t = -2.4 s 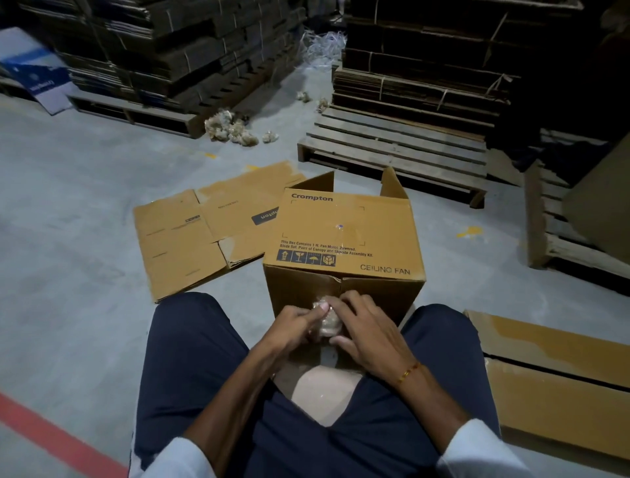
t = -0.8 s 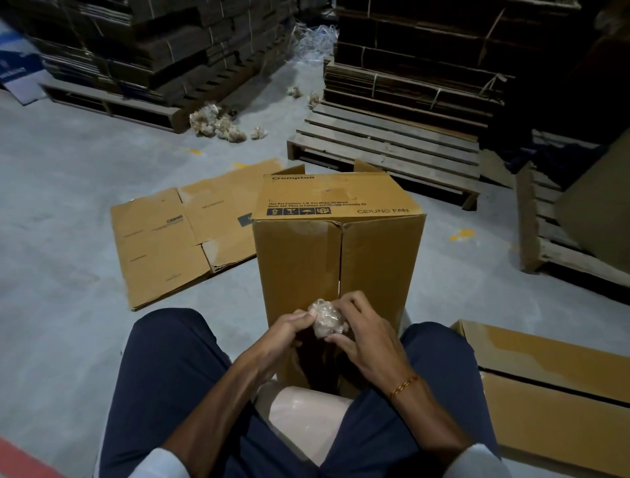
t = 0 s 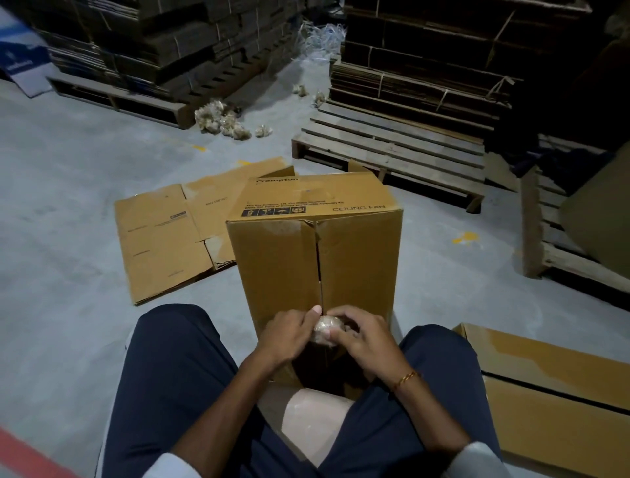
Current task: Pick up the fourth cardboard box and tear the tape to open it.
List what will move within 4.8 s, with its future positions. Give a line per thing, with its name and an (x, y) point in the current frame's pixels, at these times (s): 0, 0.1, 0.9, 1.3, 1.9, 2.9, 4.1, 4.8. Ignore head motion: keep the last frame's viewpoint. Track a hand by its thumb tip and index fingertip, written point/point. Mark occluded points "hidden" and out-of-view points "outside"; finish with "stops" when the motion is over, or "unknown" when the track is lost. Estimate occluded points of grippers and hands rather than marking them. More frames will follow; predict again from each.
brown Crompton ceiling fan box: (317, 261) (315, 261) (276, 289) (280, 311) (280, 311) (269, 303) (313, 293) (309, 275)
crumpled ball of clear tape: (328, 330) (327, 329) (312, 319) (318, 331) (310, 323) (314, 285) (337, 256) (316, 228)
left hand: (319, 305)/(316, 334) (316, 309)/(314, 316) (303, 317)/(318, 324) (306, 318)/(308, 309) (312, 322)/(304, 322) (258, 340)/(251, 369) (320, 327)/(317, 291) (304, 285)/(310, 284)
right hand: (325, 330)/(324, 316) (327, 323)/(325, 316) (318, 326)/(319, 299) (307, 337)/(312, 331) (316, 300)/(308, 320) (312, 265)/(313, 295) (343, 230)/(325, 254) (329, 194)/(302, 233)

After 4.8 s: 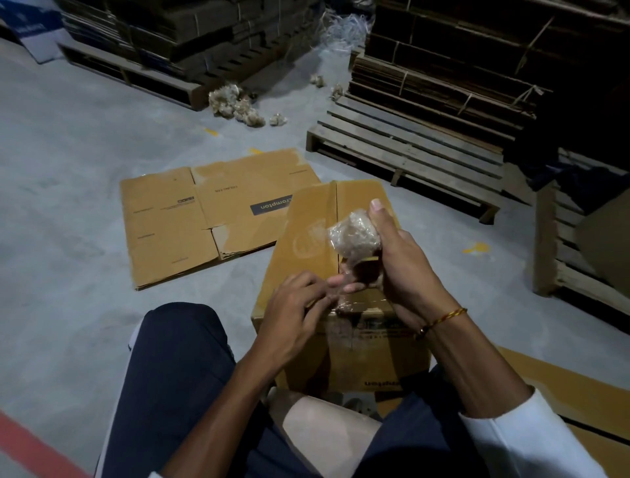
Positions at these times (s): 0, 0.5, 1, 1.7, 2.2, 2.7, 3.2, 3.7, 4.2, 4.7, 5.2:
brown Crompton ceiling fan box: (340, 286) (330, 294) (330, 294) (325, 293) (322, 294) (323, 295) (323, 295) (323, 295) (323, 295) (321, 295) (333, 293)
crumpled ball of clear tape: (354, 237) (345, 274) (349, 296) (329, 281) (324, 285) (326, 287) (328, 274) (340, 272) (331, 282) (311, 285) (343, 259)
left hand: (329, 294)/(333, 292) (329, 299)/(328, 294) (334, 311)/(338, 268) (321, 297)/(323, 260) (324, 295)/(325, 264) (319, 301)/(328, 261) (320, 296)/(319, 267) (326, 288)/(328, 270) (335, 295)/(329, 248) (322, 280)/(312, 264) (265, 278)/(269, 287)
right hand: (372, 201)/(337, 241) (348, 243)/(350, 260) (348, 269)/(358, 285) (343, 299)/(338, 270) (324, 288)/(321, 266) (345, 287)/(336, 262) (328, 281)/(333, 259) (344, 267)/(339, 251) (333, 258)/(337, 285) (320, 300)/(305, 265) (334, 261)/(337, 250)

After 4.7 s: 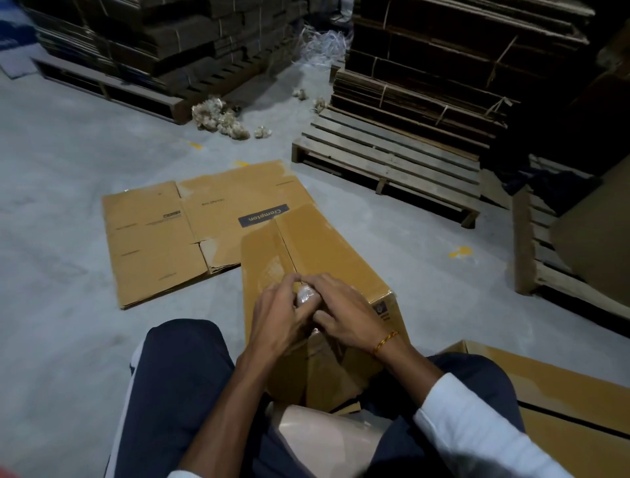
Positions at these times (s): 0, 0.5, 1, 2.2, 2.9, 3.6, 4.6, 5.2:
brown Crompton ceiling fan box: (317, 306) (329, 303) (318, 311) (346, 318) stops
crumpled ball of clear tape: (307, 296) (337, 268) (365, 303) (401, 323) (396, 325) (396, 324) (392, 322) (391, 321)
left hand: (317, 290)/(307, 274) (260, 291)/(264, 300) (291, 286)/(284, 267) (342, 285)/(327, 270) (340, 286)/(320, 273) (340, 289)/(329, 270) (336, 285)/(323, 282) (316, 259)/(316, 269)
right hand: (317, 311)/(300, 277) (328, 271)/(331, 260) (361, 301)/(358, 292) (373, 306)/(402, 278) (369, 308)/(389, 282) (369, 308)/(388, 282) (365, 307)/(386, 280) (365, 308)/(382, 282)

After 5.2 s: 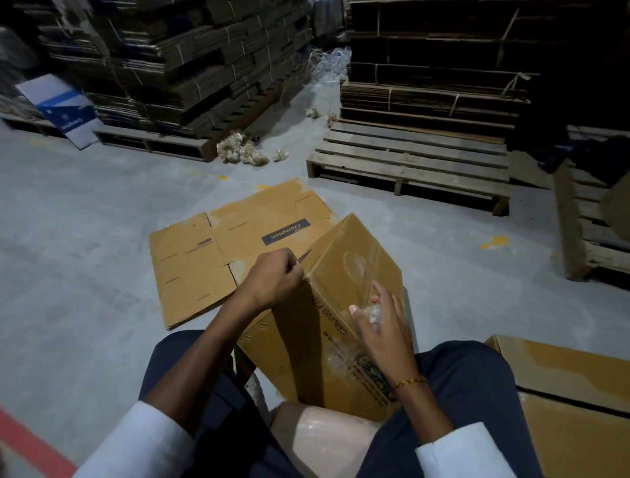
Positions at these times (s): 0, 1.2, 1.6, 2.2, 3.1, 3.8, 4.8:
brown Crompton ceiling fan box: (333, 315) (326, 314) (326, 314) (333, 315) (331, 312) (326, 311) (317, 311)
left hand: (299, 263)/(300, 272) (299, 283)/(294, 284) (243, 234)/(249, 247) (303, 279)/(300, 287) (290, 290)/(292, 277) (308, 302)/(311, 273) (306, 309)/(314, 280)
right hand: (355, 305)/(374, 279) (352, 304)/(366, 279) (352, 306)/(366, 280) (352, 307)/(364, 280) (308, 285)/(304, 287) (321, 304)/(314, 298) (313, 318)/(315, 306)

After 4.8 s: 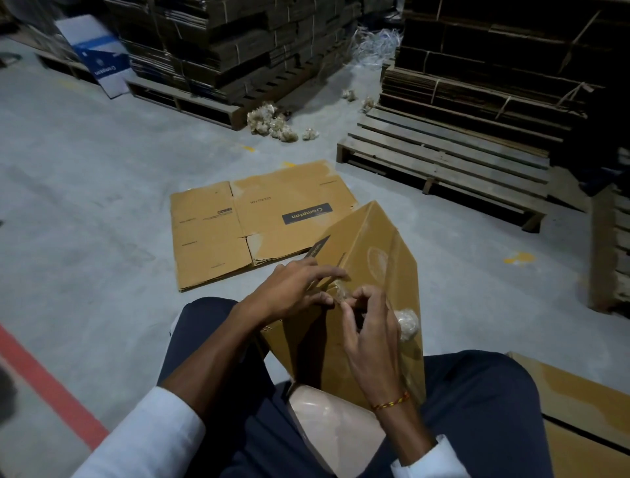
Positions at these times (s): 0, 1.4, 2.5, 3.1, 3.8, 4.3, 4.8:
brown Crompton ceiling fan box: (349, 301) (343, 299) (358, 302) (357, 299) (348, 295) (337, 295) (323, 293)
crumpled ball of clear tape: (406, 324) (377, 299) (408, 338) (467, 348) (408, 313) (394, 311) (408, 312)
left hand: (337, 296)/(348, 269) (303, 283)/(315, 259) (330, 277)/(356, 253) (364, 268)/(357, 255) (346, 265)/(339, 251) (339, 296)/(305, 263) (305, 281)/(275, 264)
right hand: (345, 307)/(352, 296) (382, 336)/(402, 319) (420, 314)/(414, 327) (557, 310)/(532, 317) (384, 325)/(405, 274) (382, 317)/(390, 281) (409, 303)/(408, 285)

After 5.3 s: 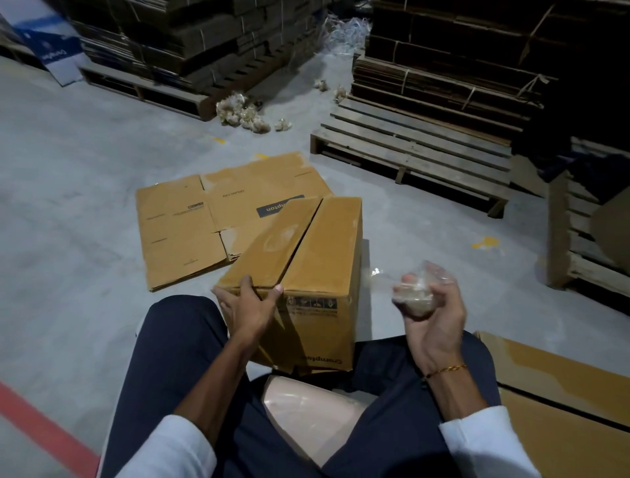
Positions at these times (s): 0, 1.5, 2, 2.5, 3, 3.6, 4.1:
brown Crompton ceiling fan box: (297, 281) (292, 279) (292, 279) (292, 279) (282, 275) (284, 265) (312, 275)
crumpled ball of clear tape: (418, 294) (309, 320) (303, 313) (257, 288) (203, 268) (213, 283) hidden
left hand: (279, 285)/(251, 279) (307, 298)/(300, 285) (301, 287)/(309, 280) (263, 262)/(272, 264) (217, 225)/(213, 258) (223, 268)/(236, 242) (287, 285)/(252, 297)
right hand: (428, 286)/(427, 267) (328, 317)/(310, 318) (317, 298)/(312, 302) (275, 265)/(263, 263) (245, 310)/(251, 309) (234, 284)/(249, 288) (321, 304)/(332, 297)

